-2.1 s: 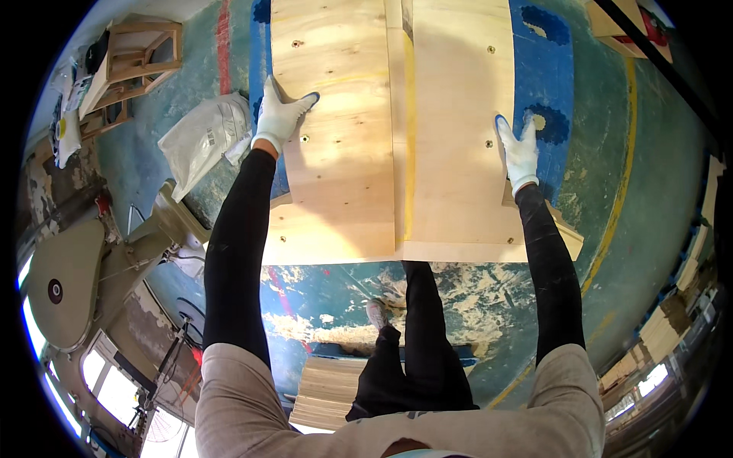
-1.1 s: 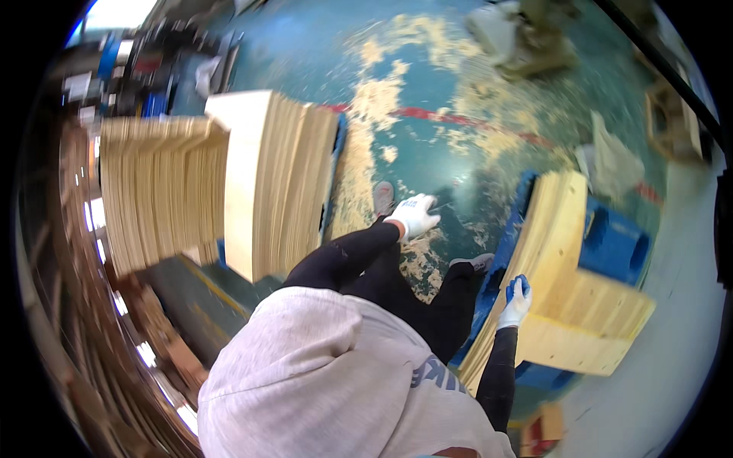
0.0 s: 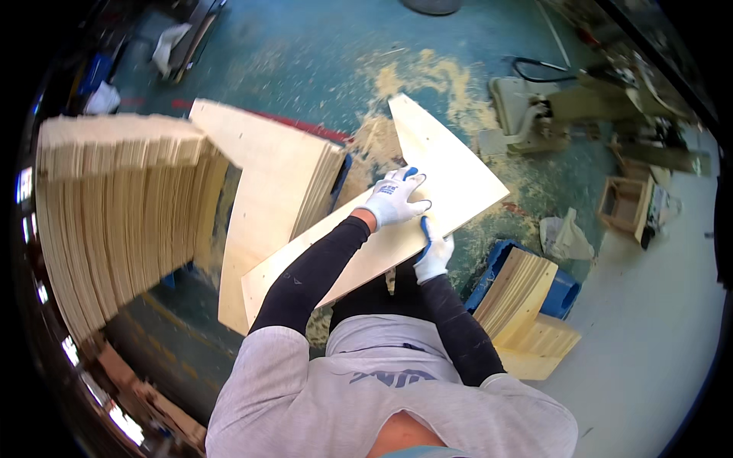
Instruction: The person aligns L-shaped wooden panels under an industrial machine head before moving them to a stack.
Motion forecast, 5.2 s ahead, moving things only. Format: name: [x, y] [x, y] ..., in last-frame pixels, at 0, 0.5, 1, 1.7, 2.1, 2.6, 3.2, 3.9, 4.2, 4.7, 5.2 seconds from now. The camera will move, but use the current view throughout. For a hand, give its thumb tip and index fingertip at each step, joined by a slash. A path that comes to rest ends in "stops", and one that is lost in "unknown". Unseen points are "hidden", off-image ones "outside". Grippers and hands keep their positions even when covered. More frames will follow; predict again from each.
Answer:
L-shaped plywood panel: [395, 229] [592, 234] [641, 160] [678, 110] [673, 105] [673, 106] [666, 111] [682, 145] stops
left hand: [425, 204]/[419, 178] [453, 73]/[439, 62] [520, 54]/[514, 56] [577, 4]/[577, 3] [581, 10]/[581, 9] [599, 19]/[602, 20] [597, 23]/[597, 25] [611, 50]/[609, 53] [608, 45]/[605, 48] [601, 38]/[590, 47] [604, 33]/[589, 42]
right hand: [428, 220]/[434, 212] [586, 289]/[582, 277] [603, 260]/[600, 255] [599, 255]/[597, 240] [603, 256]/[601, 243] [611, 260]/[608, 249] [605, 244]/[602, 237] [616, 277]/[612, 267] [613, 273]/[611, 263] [602, 270]/[602, 259] [603, 269]/[602, 258]

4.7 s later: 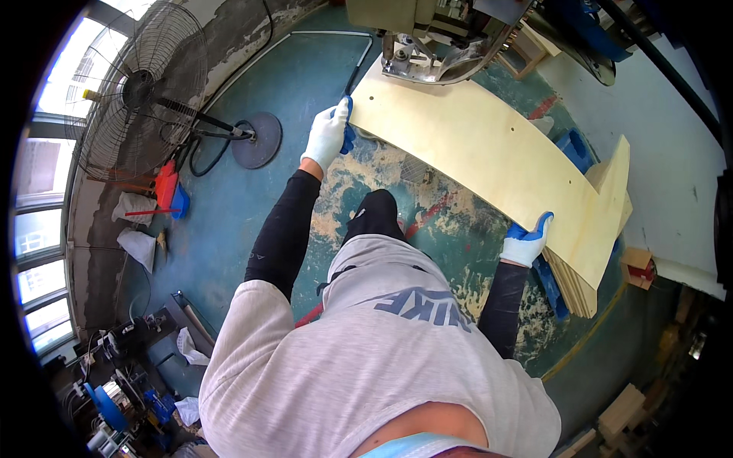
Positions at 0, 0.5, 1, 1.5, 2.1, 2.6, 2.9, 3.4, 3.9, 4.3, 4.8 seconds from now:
L-shaped plywood panel: [493, 152] [491, 151] [500, 139] [499, 135] [432, 185] [403, 134] [409, 122] [447, 138] [426, 137] [442, 145] [450, 140]
left hand: [347, 106]/[355, 117] [341, 100]/[350, 119] [360, 77]/[365, 99] [357, 75]/[363, 97] [265, 159]/[277, 153] [240, 109]/[247, 104] [253, 97]/[259, 94] [262, 78]/[268, 77] [269, 132]/[294, 119] [317, 109]/[345, 104] [320, 111]/[345, 103]
right hand: [552, 218]/[546, 203] [550, 218]/[544, 204] [556, 203]/[550, 190] [554, 205]/[550, 192] [500, 227]/[489, 211] [470, 173]/[461, 159] [473, 155]/[467, 145] [512, 195]/[508, 170] [508, 204]/[502, 185] [571, 261]/[571, 247] unknown

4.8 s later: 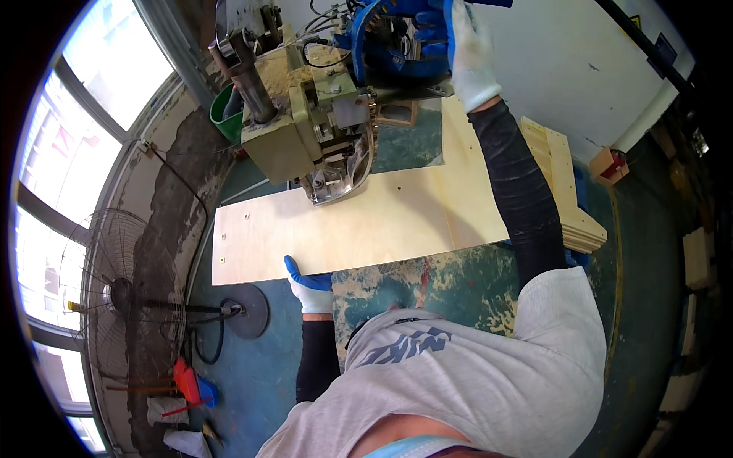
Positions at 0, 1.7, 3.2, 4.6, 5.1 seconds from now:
L-shaped plywood panel: [389, 218] [377, 227] [336, 253] [318, 238] [316, 237]
left hand: [286, 257]/[300, 241] [287, 257]/[302, 243] [251, 292]/[258, 282] [238, 273]/[241, 265] [237, 275]/[242, 266]
right hand: outside/[435, 2] outside/[407, 10] [457, 190]/[455, 189] [424, 173]/[424, 168] [424, 168]/[423, 165]

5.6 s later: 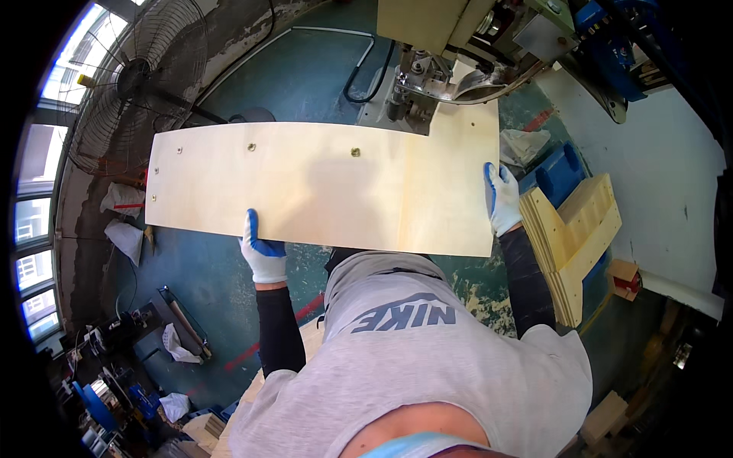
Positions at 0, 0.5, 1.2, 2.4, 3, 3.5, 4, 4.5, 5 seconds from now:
L-shaped plywood panel: [355, 189] [323, 177] [316, 169] [318, 161] [287, 190] [259, 228] [268, 222] [271, 233] [269, 234]
left hand: [249, 215]/[256, 203] [203, 221]/[211, 208] [201, 203]/[209, 194] [261, 191]/[267, 175] [210, 200]/[202, 187] [191, 237]/[189, 226] [200, 235]/[196, 225] [207, 246]/[204, 238] [206, 246]/[203, 234]
right hand: [489, 166]/[484, 164] [432, 128]/[427, 127] [426, 124]/[422, 127] [426, 124]/[422, 129] [411, 124]/[406, 124] [380, 120]/[377, 121] [380, 110]/[379, 110] [384, 118]/[382, 116] [386, 118]/[383, 116]

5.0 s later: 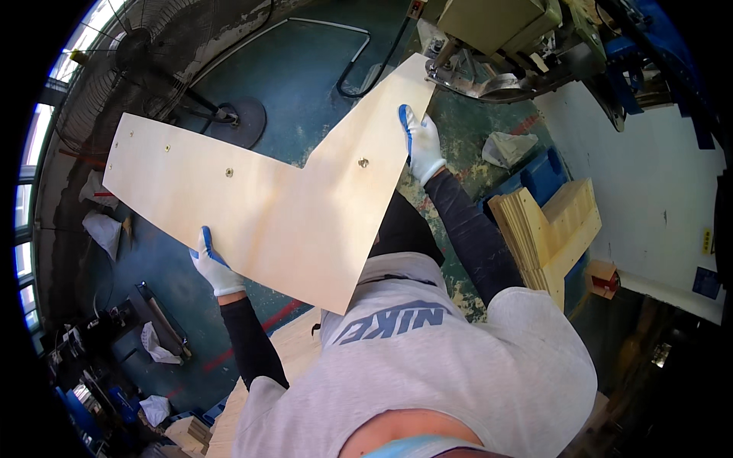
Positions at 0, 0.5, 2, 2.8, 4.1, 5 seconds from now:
L-shaped plywood panel: [281, 220] [272, 262] [649, 275] [616, 246] [608, 265] [608, 265]
L-shaped plywood panel: [294, 346] [294, 346] hidden hidden [358, 389] [440, 341]
left hand: [206, 232]/[201, 219] [194, 262]/[203, 251] [568, 293]/[567, 283] [553, 231]/[554, 210] [347, 369]/[330, 378] [434, 306]/[416, 295]
right hand: [409, 110]/[402, 109] [391, 141]/[385, 143] [588, 301]/[590, 303] [565, 262]/[573, 268] [490, 308]/[486, 302] [461, 281]/[458, 272]

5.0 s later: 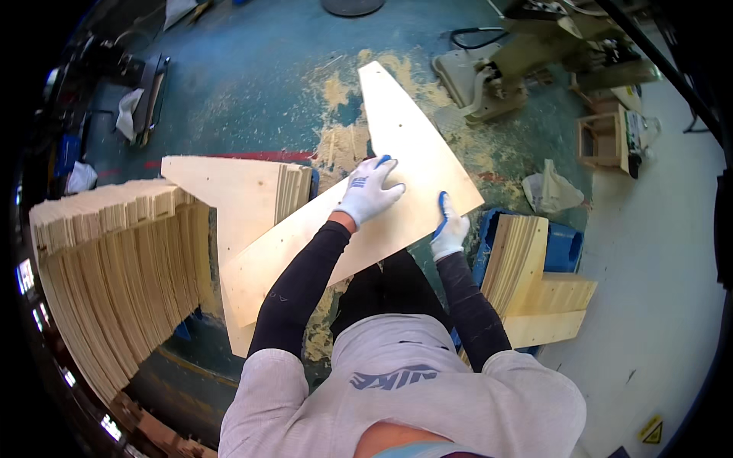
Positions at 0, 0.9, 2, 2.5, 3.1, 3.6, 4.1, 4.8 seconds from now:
L-shaped plywood panel: [378, 212] [611, 198] [444, 99] [461, 119] [479, 127] [484, 125] [510, 103] [529, 65]
left hand: [399, 190]/[390, 164] [614, 235]/[604, 206] [374, 4]/outside [405, 7]/outside [428, 16]/[440, 0] [423, 20]/[435, 2] outside outside
right hand: [446, 197]/[449, 191] [564, 239]/[571, 243] [520, 261]/[518, 241] [514, 286]/[515, 266] [531, 295]/[527, 276] [534, 295]/[533, 275] [555, 267]/[554, 248] [577, 214]/[572, 199]

